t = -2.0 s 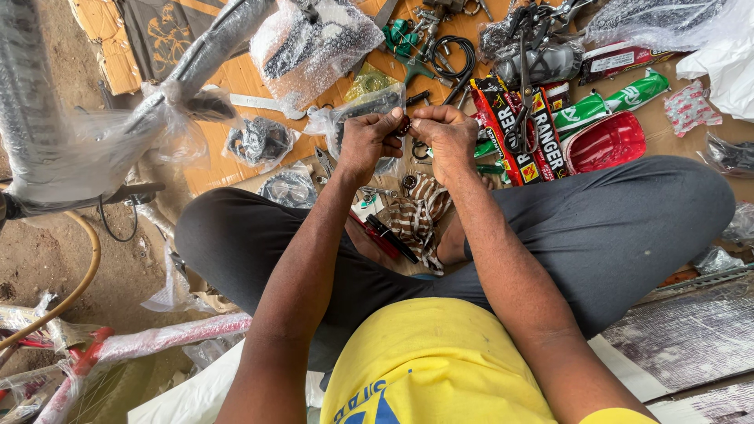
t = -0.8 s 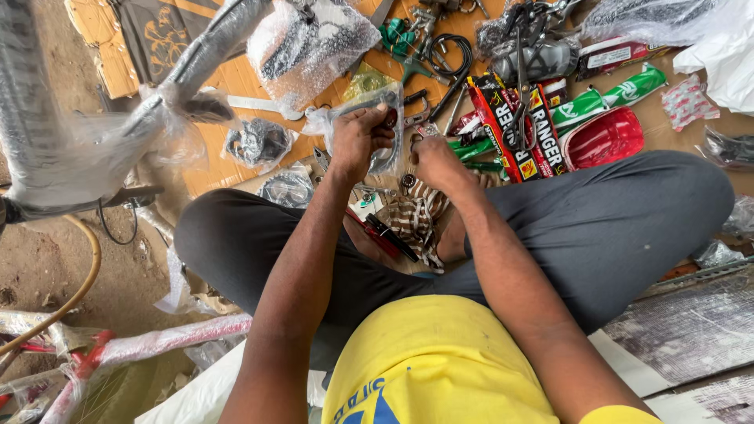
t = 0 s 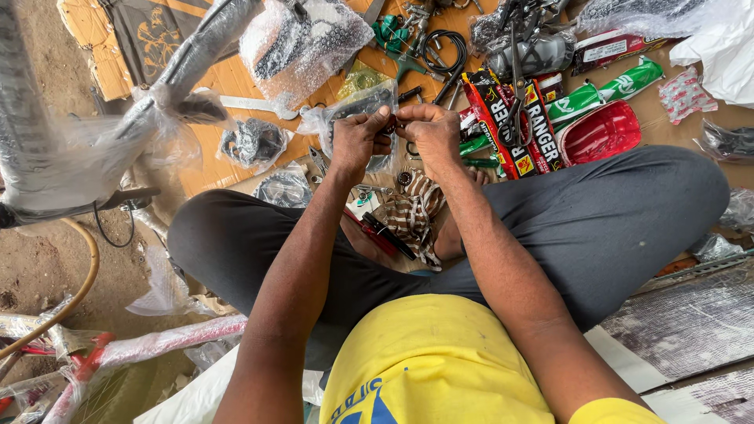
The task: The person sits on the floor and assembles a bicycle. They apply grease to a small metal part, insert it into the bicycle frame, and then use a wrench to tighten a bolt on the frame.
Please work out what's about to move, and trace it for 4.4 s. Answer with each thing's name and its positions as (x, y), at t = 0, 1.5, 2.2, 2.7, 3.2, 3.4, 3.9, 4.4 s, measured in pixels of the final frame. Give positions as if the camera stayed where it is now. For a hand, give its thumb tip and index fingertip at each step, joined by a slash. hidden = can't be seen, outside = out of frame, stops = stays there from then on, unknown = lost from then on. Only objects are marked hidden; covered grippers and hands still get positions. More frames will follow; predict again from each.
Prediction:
dark round bearing cup: (391, 122) (385, 117) (362, 104) (367, 105) (369, 105) (372, 106) (379, 106) (379, 105)
small clear packet of ball bearings: hidden hidden (393, 120) (396, 111) (397, 110) (398, 111) (402, 114) (406, 112)
left hand: (385, 108)/(392, 124) (378, 99)/(383, 119) (376, 113)/(366, 105) (384, 119)/(372, 106) (387, 119)/(375, 107) (388, 120)/(375, 107) (394, 125)/(382, 109) (395, 124)/(382, 107)
right hand: (406, 125)/(402, 114) (422, 141)/(424, 129) (395, 105)/(388, 104) (398, 128)/(391, 112) (406, 116)/(398, 110) (406, 116)/(399, 109) (403, 123)/(404, 124) (411, 122)/(402, 115)

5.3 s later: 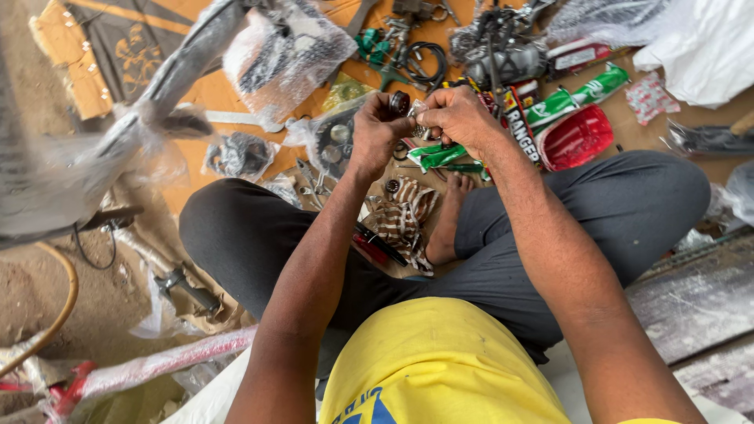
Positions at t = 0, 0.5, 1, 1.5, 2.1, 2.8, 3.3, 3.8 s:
dark round bearing cup: (398, 102) (487, 88) hidden hidden hidden hidden hidden (393, 19)
small clear packet of ball bearings: (418, 118) hidden hidden hidden hidden (567, 194) stops
left hand: (412, 120)/(401, 106) (482, 69)/(483, 85) outside (692, 114)/(661, 128) (679, 112)/(649, 123) (684, 107)/(653, 121) outside/(477, 16) (365, 0)/(392, 18)

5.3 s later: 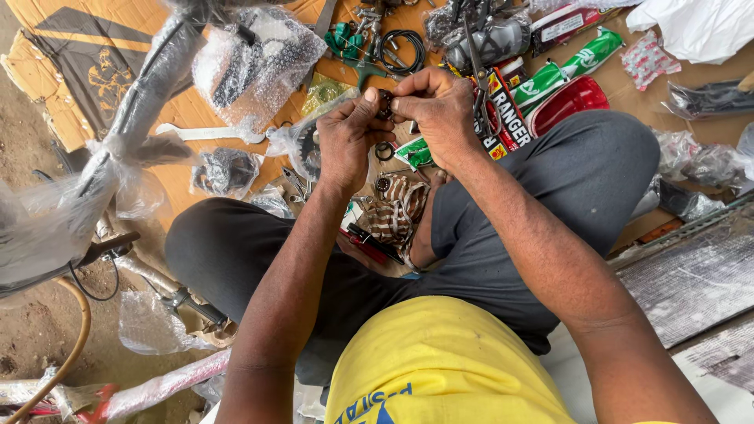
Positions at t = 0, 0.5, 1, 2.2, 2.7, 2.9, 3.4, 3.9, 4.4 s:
dark round bearing cup: (384, 106) (460, 42) (433, 70) (330, 100) outside (604, 2) outside (652, 30) outside
left hand: (370, 94)/(385, 108) (435, 31)/(457, 56) (402, 49)/(424, 61) (316, 81)/(312, 83) outside/(438, 3) outside outside/(723, 14) outside outside
right hand: (398, 103)/(401, 94) (512, 62)/(506, 58) (594, 37)/(536, 54) (336, 122)/(325, 76) outside outside outside (686, 28)/(646, 28) outside

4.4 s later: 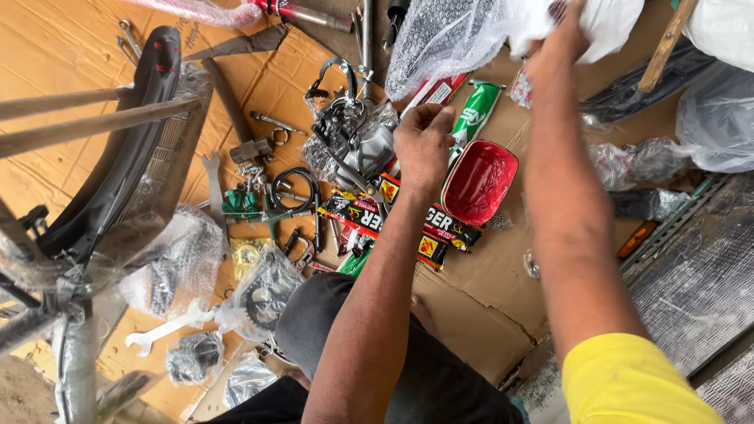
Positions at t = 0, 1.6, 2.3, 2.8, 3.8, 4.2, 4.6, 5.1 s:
dark round bearing cup: (558, 11) hidden hidden hidden hidden (535, 34) (141, 397) outside
silver metal bracket with central ring: hidden hidden hidden hidden hidden (443, 52) outside outside
long bubble wrap bag of parts: (448, 38) hidden (456, 54) (464, 58) (495, 59) (449, 78) (375, 115) (375, 115)
left hand: (448, 107)/(445, 108) (338, 114)/(343, 117) (402, 127)/(400, 128) (420, 146)/(409, 146) (399, 140)/(388, 135) (357, 159)/(344, 147) outside outside

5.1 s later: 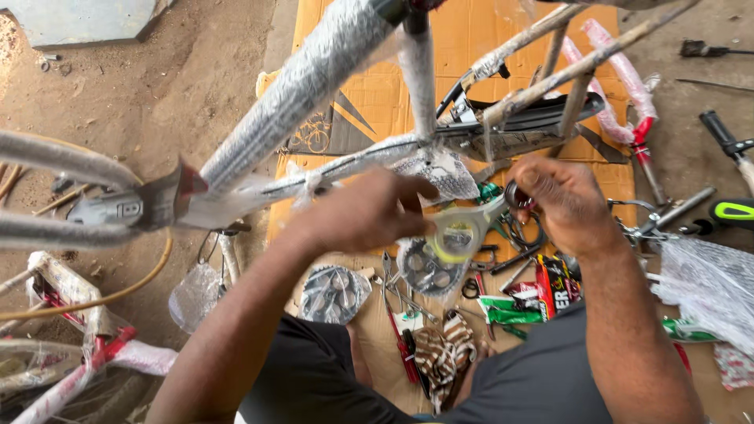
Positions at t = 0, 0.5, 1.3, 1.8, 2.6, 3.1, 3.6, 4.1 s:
dark round bearing cup: (520, 194) (608, 148) (445, 12) outside outside outside outside outside
silver metal bracket with central ring: (456, 234) (458, 65) outside outside outside outside outside outside
left hand: (425, 219)/(426, 200) (416, 86)/(423, 65) (397, 8)/outside (374, 21)/outside (376, 4)/outside (377, 12)/outside (374, 9)/outside (382, 2)/outside
right hand: (530, 172)/(513, 190) (652, 140)/(606, 147) (431, 29)/outside outside outside outside outside outside

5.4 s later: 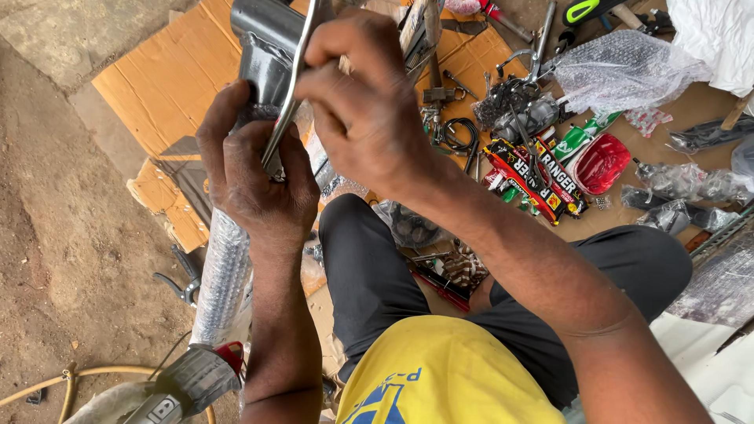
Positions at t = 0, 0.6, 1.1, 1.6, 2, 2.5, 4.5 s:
dark round bearing cup: hidden (331, 40) (328, 48) (324, 57) (325, 56) (326, 52) hidden
silver metal bracket with central ring: (302, 53) (315, 44) (311, 44) (311, 52) (313, 52) (313, 46) (304, 71)
left hand: (287, 119)/(275, 127) (289, 115)/(277, 121) (288, 115)/(277, 120) (286, 123)/(273, 129) (286, 124)/(272, 133) (285, 120)/(270, 128) (312, 100)/(295, 118)
right hand: (314, 85)/(321, 57) (328, 73)/(342, 48) (325, 75)/(344, 37) (320, 71)/(331, 49) (325, 72)/(337, 55) (332, 69)/(345, 41) (364, 67)/(364, 37)

